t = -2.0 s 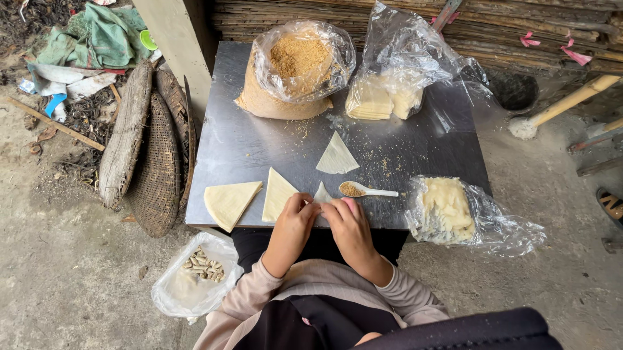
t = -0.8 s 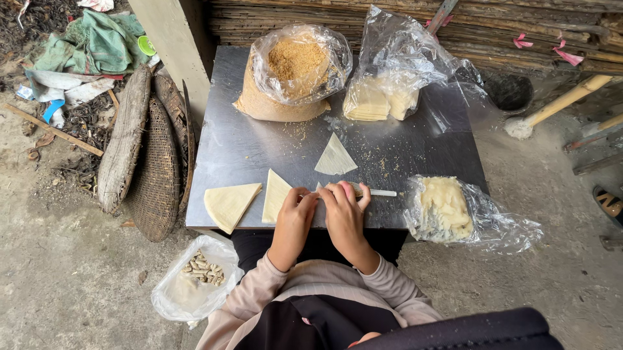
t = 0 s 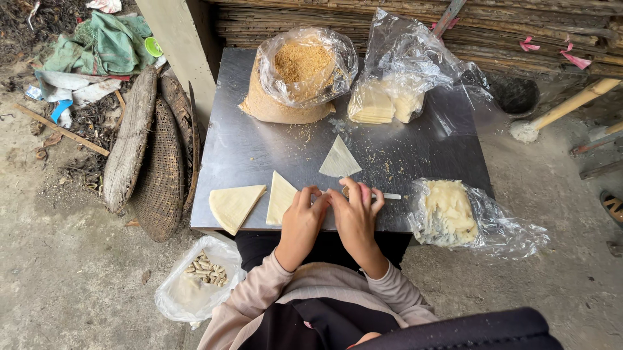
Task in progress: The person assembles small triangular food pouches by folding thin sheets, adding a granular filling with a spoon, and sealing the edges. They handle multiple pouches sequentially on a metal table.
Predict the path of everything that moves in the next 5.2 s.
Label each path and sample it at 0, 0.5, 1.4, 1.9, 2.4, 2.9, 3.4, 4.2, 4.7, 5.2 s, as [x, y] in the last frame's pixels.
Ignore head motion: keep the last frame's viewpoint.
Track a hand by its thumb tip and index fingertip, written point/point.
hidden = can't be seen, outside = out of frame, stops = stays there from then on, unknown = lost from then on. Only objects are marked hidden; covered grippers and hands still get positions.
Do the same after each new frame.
white plastic spoon: [371, 194] [358, 201] [364, 194] [385, 191] [394, 189] [358, 195] [360, 193] [374, 185] stops
thin triangular pastry sheet: [340, 161] [340, 161] [340, 161] [344, 154] [347, 181] [345, 197] stops
left hand: [325, 208]/[329, 194] [324, 208]/[325, 192] [277, 270]/[282, 267] [331, 169]/[331, 163] [337, 201]/[339, 193] [334, 217]/[336, 211] [335, 215]/[337, 207] [334, 218]/[342, 206] [335, 217]/[339, 207] [333, 216]/[333, 211]
right hand: [332, 200]/[331, 190] [377, 200]/[383, 195] [377, 199]/[381, 197] [394, 198]/[397, 196] [403, 197]/[404, 194] [367, 203]/[366, 195] [371, 202]/[370, 195] [359, 213]/[361, 209] [350, 217]/[354, 197] [340, 226]/[342, 212]

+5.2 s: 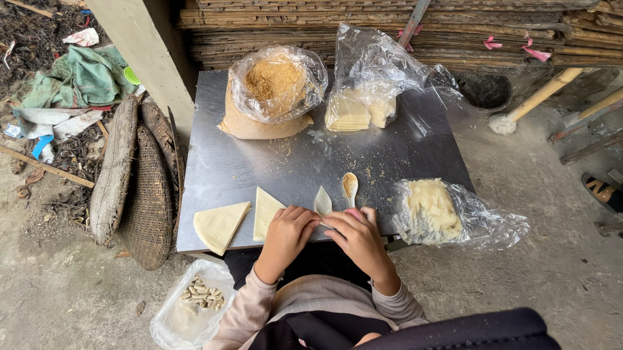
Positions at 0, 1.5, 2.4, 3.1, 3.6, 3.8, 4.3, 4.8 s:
white plastic spoon: [350, 190] [350, 190] [350, 190] [350, 190] [350, 190] [350, 190] [350, 190] [367, 167]
thin triangular pastry sheet: [323, 207] [321, 203] [322, 199] [323, 196] [324, 204] [303, 235] hidden hidden
left hand: [316, 224]/[316, 220] [318, 214]/[316, 209] [320, 208]/[321, 192] [322, 207]/[323, 192] [322, 206]/[321, 193] [296, 242]/[293, 233] [197, 311]/[190, 311] [262, 267]/[263, 258]
right hand: [325, 234]/[326, 219] [322, 211]/[322, 206] [325, 209]/[326, 199] [331, 202]/[328, 189] [366, 201]/[366, 187] [364, 201]/[363, 189] [331, 214]/[334, 201] [366, 181]/[372, 172]

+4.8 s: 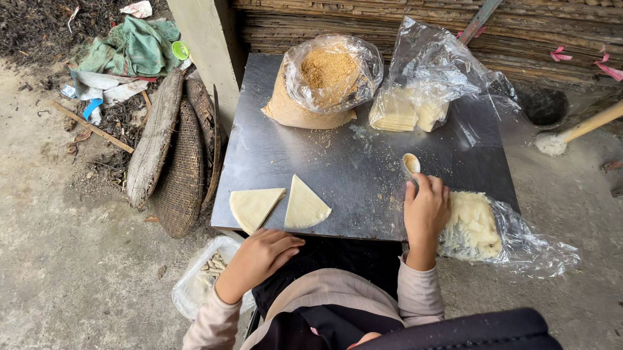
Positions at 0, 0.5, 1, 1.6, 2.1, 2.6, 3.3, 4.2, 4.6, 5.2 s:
stack of triangular pastry sheets: [305, 207] [311, 202] [312, 207] [320, 212] [328, 218] stops
thin triangular pastry sheet: hidden hidden hidden [317, 200] [324, 202] [347, 198] [366, 174] [364, 140] [381, 124] [352, 141]
left hand: [294, 253]/[297, 244] [298, 219]/[296, 215] [302, 230]/[304, 212] [314, 201]/[314, 193] [317, 207]/[315, 202] [327, 214]/[323, 197] [331, 234]/[329, 218] [321, 212]/[323, 208] [321, 210]/[321, 205] [323, 228]/[324, 220]
right hand: [408, 183]/[416, 174] [324, 222]/[323, 206] [318, 232]/[317, 221] [324, 215]/[329, 194] [328, 210]/[331, 199] [355, 194]/[359, 190] [376, 170]/[392, 147] [364, 132]/[367, 131] [389, 120]/[392, 119] [355, 155]/[359, 154]

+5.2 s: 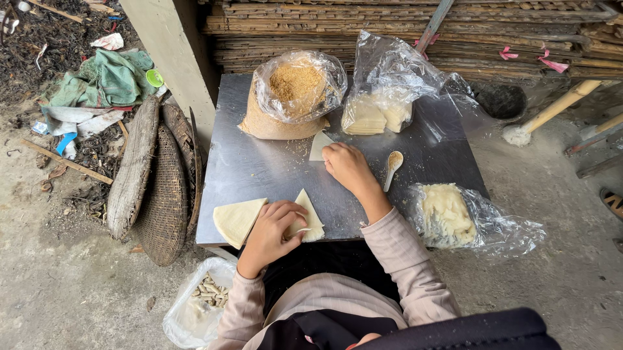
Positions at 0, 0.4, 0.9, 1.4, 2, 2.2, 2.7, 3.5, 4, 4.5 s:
thin triangular pastry sheet: [308, 225] [308, 221] [307, 222] [327, 180] [301, 201] [299, 201] [300, 198] [295, 198] stops
left hand: [301, 234]/[301, 226] [301, 227]/[300, 219] [302, 228]/[298, 221] [298, 220]/[295, 205] [292, 215]/[286, 210] [288, 214]/[285, 210] [294, 220]/[294, 203] [302, 224]/[291, 214] stops
right hand: [327, 162]/[331, 161] [324, 166]/[327, 159] [315, 189]/[313, 175] [338, 178]/[338, 174] [299, 223]/[295, 212] [300, 224]/[296, 212] [299, 219]/[302, 211] [303, 214]/[302, 212] stops

